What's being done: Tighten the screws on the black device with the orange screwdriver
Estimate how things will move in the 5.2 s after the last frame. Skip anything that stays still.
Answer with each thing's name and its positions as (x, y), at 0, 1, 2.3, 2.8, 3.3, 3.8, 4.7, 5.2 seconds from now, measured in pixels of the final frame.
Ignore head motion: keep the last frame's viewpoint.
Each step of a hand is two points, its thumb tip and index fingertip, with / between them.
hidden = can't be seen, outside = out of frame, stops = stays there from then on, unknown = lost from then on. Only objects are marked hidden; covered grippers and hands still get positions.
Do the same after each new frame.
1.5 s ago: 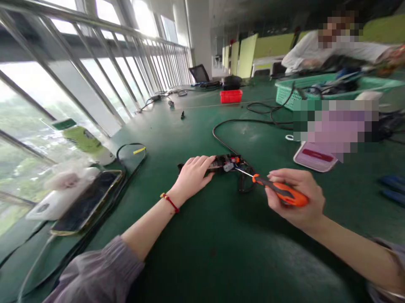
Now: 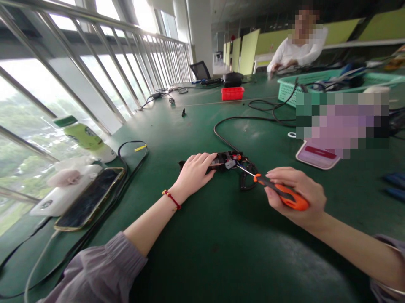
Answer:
orange and black screwdriver: (280, 190) (278, 186) (273, 194) (271, 197) (270, 199) (269, 200) (266, 203) (275, 190)
right hand: (264, 189)/(268, 178) (266, 189)/(273, 174) (261, 196)/(260, 193) (258, 198)/(258, 195) (257, 201)/(256, 198) (256, 203)/(255, 200) (254, 206)/(254, 203) (264, 189)/(265, 179)

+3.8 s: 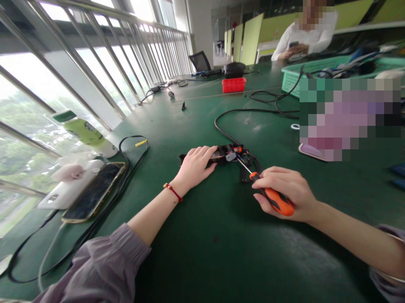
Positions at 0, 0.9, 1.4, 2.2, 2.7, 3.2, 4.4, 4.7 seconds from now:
orange and black screwdriver: (269, 192) (266, 194) (276, 181) (275, 178) (276, 182) (275, 177) (275, 179) (274, 184)
right hand: (256, 194)/(255, 191) (254, 198)/(254, 195) (264, 181)/(265, 171) (265, 181)/(269, 168) (263, 184)/(267, 170) (263, 183)/(269, 166) (263, 183)/(268, 170) (262, 186)/(265, 173)

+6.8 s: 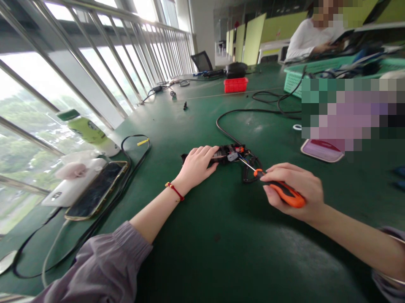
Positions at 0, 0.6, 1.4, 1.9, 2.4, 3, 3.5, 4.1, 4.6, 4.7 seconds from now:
orange and black screwdriver: (277, 186) (273, 189) (268, 192) (268, 193) (261, 197) (265, 191) (277, 179) (275, 175) (274, 178) (276, 185)
right hand: (266, 186)/(265, 184) (261, 191)/(260, 188) (256, 196)/(255, 190) (255, 197)/(253, 189) (252, 204)/(251, 196) (255, 197)/(251, 186) (266, 181)/(270, 168) (268, 181)/(274, 166) (265, 184)/(268, 171) (264, 186)/(264, 176)

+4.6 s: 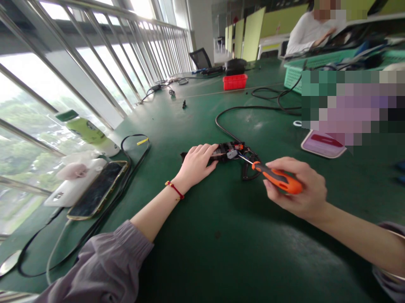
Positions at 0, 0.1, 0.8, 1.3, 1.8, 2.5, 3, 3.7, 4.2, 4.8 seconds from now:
orange and black screwdriver: (273, 175) (276, 182) (272, 172) (275, 181) (275, 179) (274, 177) (277, 181) (277, 178) (281, 177) (305, 158)
right hand: (264, 181)/(267, 168) (263, 183)/(264, 173) (265, 181)/(271, 165) (263, 184)/(264, 172) (263, 184)/(266, 168) (263, 182)/(268, 167) (263, 181)/(264, 170) (263, 181)/(266, 168) (271, 175)/(268, 170) (303, 150)/(293, 151)

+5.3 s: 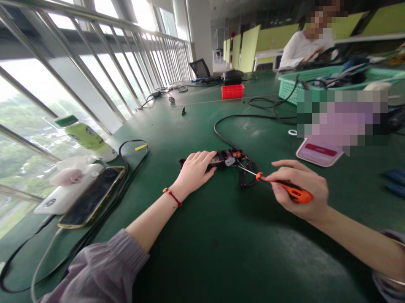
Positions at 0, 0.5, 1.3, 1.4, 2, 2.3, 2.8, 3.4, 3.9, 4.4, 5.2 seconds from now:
orange and black screwdriver: (282, 185) (262, 187) (253, 190) (253, 189) (257, 170) (255, 172) (255, 173) (266, 167) (254, 183) stops
black corded device: (218, 159) (190, 160) (143, 154) (145, 152) (220, 155) (218, 156) (218, 156) (218, 156) (203, 160) stops
small black screw: hidden hidden (165, 173) (165, 173) (165, 173) (168, 158) hidden hidden hidden hidden hidden
left hand: (215, 166)/(218, 155) (189, 168)/(186, 163) (143, 157)/(140, 153) (145, 156)/(142, 151) (216, 162)/(216, 151) (164, 161)/(172, 154) (179, 173)/(185, 171) (213, 180)/(218, 178) (212, 161)/(214, 161) (211, 163)/(215, 162) (215, 185)/(219, 184)
right hand: (272, 183)/(269, 185) (258, 195)/(253, 187) (252, 203)/(243, 190) (252, 201)/(243, 190) (253, 183)/(247, 168) (251, 185)/(245, 171) (251, 186)/(245, 171) (256, 174)/(256, 167) (247, 192)/(245, 184) (249, 195)/(245, 184) (248, 198)/(244, 187)

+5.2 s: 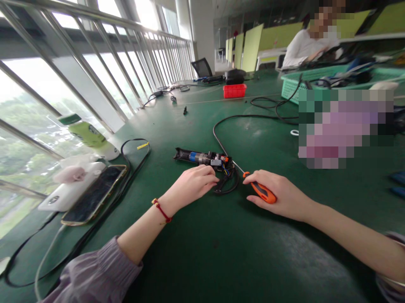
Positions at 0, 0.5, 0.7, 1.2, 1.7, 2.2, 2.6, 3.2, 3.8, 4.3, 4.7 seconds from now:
orange and black screwdriver: (256, 185) (255, 185) (254, 186) (273, 176) (263, 183) (262, 182) (268, 184) (268, 189) stops
black corded device: (204, 158) (204, 158) (204, 159) (205, 160) (206, 164) (207, 164) (206, 166) stops
left hand: (216, 184)/(220, 184) (219, 166)/(219, 165) (221, 165)/(220, 164) (215, 169)/(213, 151) (218, 170)/(213, 154) (216, 170)/(215, 153) (214, 169)/(215, 155) (218, 172)/(218, 156) stops
right hand: (249, 198)/(245, 187) (248, 199)/(244, 187) (247, 199)/(243, 186) (266, 184)/(267, 174) (260, 193)/(256, 180) (259, 193)/(255, 180) (275, 185)/(275, 192) (269, 197)/(276, 198) (267, 199)/(271, 195) stops

